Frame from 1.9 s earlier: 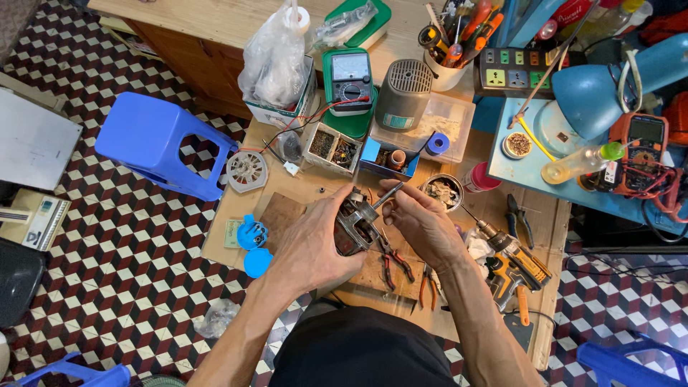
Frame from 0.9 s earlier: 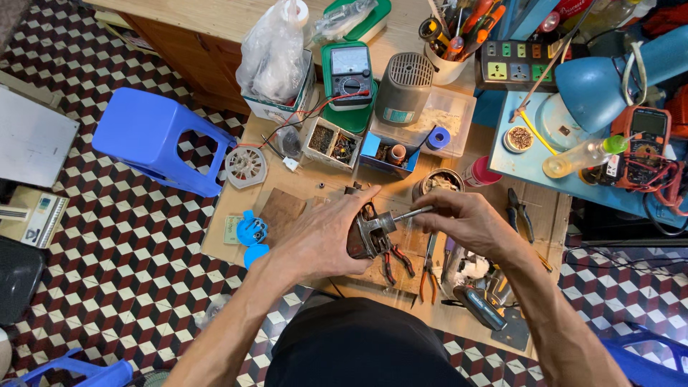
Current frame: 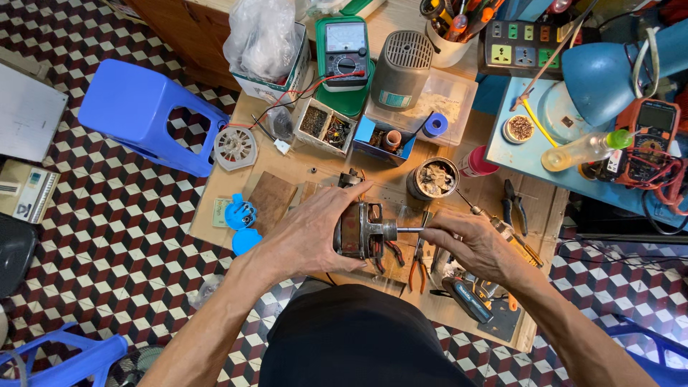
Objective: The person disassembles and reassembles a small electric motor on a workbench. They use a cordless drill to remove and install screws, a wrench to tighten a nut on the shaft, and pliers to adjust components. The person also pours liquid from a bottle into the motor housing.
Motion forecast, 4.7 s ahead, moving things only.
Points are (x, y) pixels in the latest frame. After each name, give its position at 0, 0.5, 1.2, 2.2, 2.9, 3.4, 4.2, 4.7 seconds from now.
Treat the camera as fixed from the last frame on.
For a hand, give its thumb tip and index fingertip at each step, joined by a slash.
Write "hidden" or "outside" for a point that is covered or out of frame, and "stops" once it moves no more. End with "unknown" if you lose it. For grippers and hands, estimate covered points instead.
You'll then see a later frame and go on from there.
small metal electric fan motor: (359, 230) (358, 229) (352, 214) (393, 215) (402, 232) (405, 232) (401, 233) (396, 235)
gray fan stand with switch panel: hidden hidden (353, 268) (314, 243) (315, 250) (319, 252) (318, 254) (313, 255)
left hand: (362, 274)/(364, 180) (362, 268)/(361, 193) (365, 239)/(327, 188) (247, 226)/(245, 224) (276, 225)/(272, 220) (279, 227)/(275, 223) (268, 229)/(271, 226) (270, 215)/(269, 215)
right hand: (426, 236)/(427, 239) (425, 216)/(436, 247) (504, 212)/(498, 197) (391, 238)/(426, 188) (400, 255)/(444, 207) (403, 257)/(445, 209) (399, 257)/(441, 208) (393, 261)/(435, 213)

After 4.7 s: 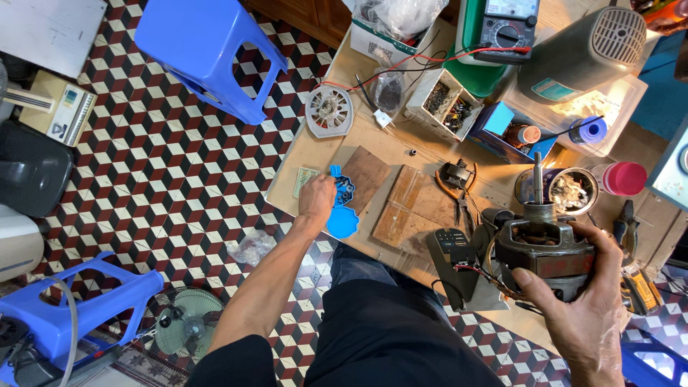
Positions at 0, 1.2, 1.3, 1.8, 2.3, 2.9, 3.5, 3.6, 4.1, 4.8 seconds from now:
small metal electric fan motor: (543, 253) (600, 274) (617, 270) (596, 263) (580, 210) (629, 221) stops
gray fan stand with switch panel: (466, 269) (501, 287) (504, 285) (479, 272) (480, 256) (500, 265) stops
long thin metal screw: hidden hidden hidden (453, 241) (442, 249) (517, 258) (523, 214) (523, 196) (516, 188) (531, 205)
long thin metal screw: hidden hidden hidden (453, 241) (442, 249) (523, 260) (606, 259) (607, 250) (587, 249) (569, 250)
left hand: (336, 181)/(334, 181) (401, 204)/(397, 203) (433, 215)/(428, 214) (453, 248)/(448, 246) (441, 255)/(434, 254) (514, 264)/(510, 260) (522, 219)/(525, 211) (519, 202)/(523, 186) (508, 195)/(511, 184) (528, 206)/(523, 202)
right hand: (517, 274)/(578, 229) (558, 272)/(619, 241) (593, 271)/(636, 247) (625, 241)/(592, 248) (604, 182)/(573, 194) (543, 271)/(530, 256) (610, 265)/(608, 261) (609, 251)/(608, 249) (597, 255)/(596, 252) (571, 258)/(571, 250)

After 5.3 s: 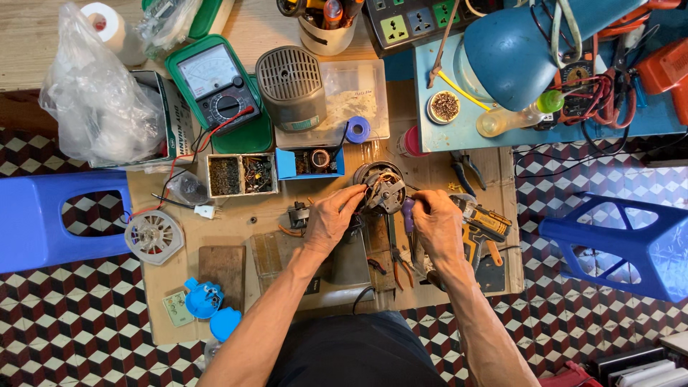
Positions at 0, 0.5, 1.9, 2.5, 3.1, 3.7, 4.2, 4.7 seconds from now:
small metal electric fan motor: (384, 190) (384, 190) (381, 192) (380, 179) stops
yellow and black cordless drill: (482, 224) (482, 224) (467, 221) (572, 261) (450, 198) (430, 199) (418, 159) (416, 137)
left hand: (360, 197)/(362, 186) (360, 193)/(359, 188) (343, 195)/(345, 181) (367, 175)/(365, 165) (377, 169)/(378, 163) (380, 172)/(383, 164) (382, 172)/(374, 155) (399, 187)/(377, 157)
right hand: (418, 201)/(416, 195) (407, 204)/(413, 194) (445, 237)/(473, 241) (536, 276)/(544, 249) (437, 229)/(443, 207) (437, 232)/(452, 224) (429, 192)/(442, 171) (427, 175)/(434, 161)

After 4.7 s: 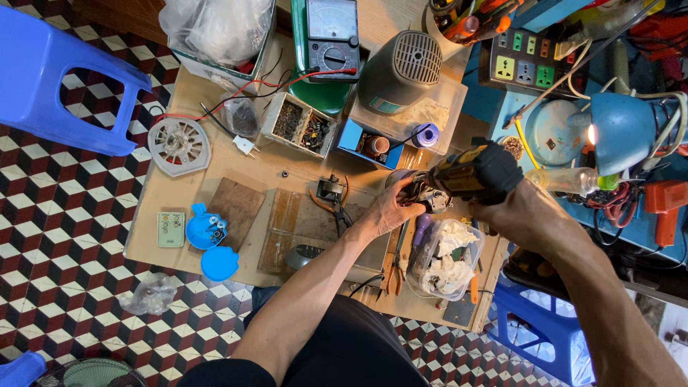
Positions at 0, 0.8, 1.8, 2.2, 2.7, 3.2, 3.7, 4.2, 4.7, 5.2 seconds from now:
yellow and black cordless drill: (475, 175) (465, 169) (456, 173) (450, 176) (531, 218) (522, 261) (514, 259) (507, 258) (505, 259) (492, 231)
left hand: (425, 211)/(410, 176) (427, 209)/(415, 171) (427, 212)/(415, 172) (428, 213)/(414, 174) (422, 213)/(409, 169) (438, 214)/(425, 170) (435, 213)/(426, 175) (436, 215)/(427, 176) (436, 215)/(426, 177) (433, 228)/(429, 184)
right hand: (468, 210)/(474, 200) (463, 204)/(466, 189) (459, 209)/(466, 198) (463, 214)/(468, 200) (502, 246)/(509, 229) (494, 282)/(505, 263) (491, 279)/(500, 260) (487, 281)/(496, 267) (484, 280)/(495, 267) (491, 261)/(500, 240)

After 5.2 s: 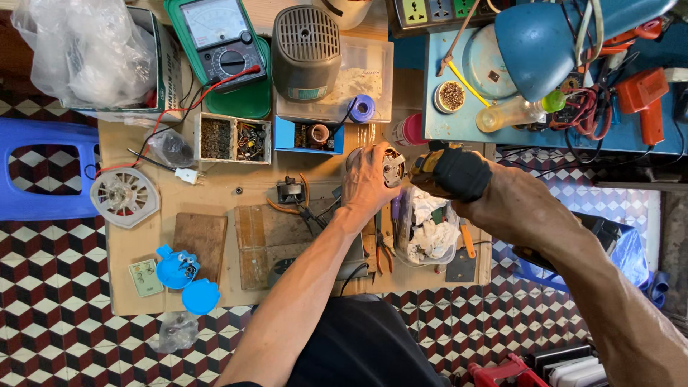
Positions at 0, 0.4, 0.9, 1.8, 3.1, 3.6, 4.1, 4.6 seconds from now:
small metal electric fan motor: (386, 168) (388, 170) (387, 174) (392, 180) (402, 168) stops
yellow and black cordless drill: (451, 174) (455, 178) (455, 183) (451, 188) (487, 314) (510, 297) (462, 225) (461, 222)
left hand: (404, 188)/(386, 144) (408, 187)/(388, 146) (396, 197)/(380, 153) (398, 198)/(378, 154) (359, 188)/(332, 127) (264, 196)/(221, 163) (263, 219)/(219, 195) (298, 220)/(270, 186)
right hand: (457, 206)/(464, 182) (458, 207)/(467, 186) (450, 215)/(460, 188) (451, 213)/(460, 194) (446, 305)/(447, 298) (482, 287)/(482, 274) (440, 221)/(429, 216) (442, 244)/(450, 247)

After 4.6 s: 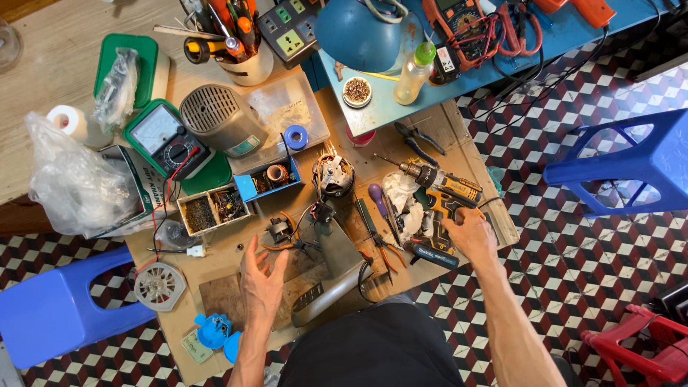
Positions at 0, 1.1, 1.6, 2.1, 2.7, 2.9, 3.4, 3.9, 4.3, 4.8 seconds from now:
small metal electric fan motor: (333, 174) (333, 174) (333, 174) (333, 174) (333, 174) (333, 174) (333, 174) (330, 171) (331, 176) (284, 210)
left hand: (285, 255)/(252, 236) (380, 213)/(389, 205) (369, 211)/(383, 203) (357, 219)/(385, 201) (336, 181)/(330, 168) (334, 172)/(331, 161) (333, 176)/(330, 172) (344, 184)/(314, 158) (351, 188)/(312, 168) (313, 226)/(276, 195)
right hand: (444, 220)/(457, 220) (446, 224)/(431, 214) (372, 239)/(371, 227) (384, 201)/(380, 182) (397, 204)/(389, 197) (406, 218)/(398, 215) (403, 228)/(399, 227) (405, 222)/(406, 200) (405, 232)/(408, 218) (331, 276)/(336, 231)

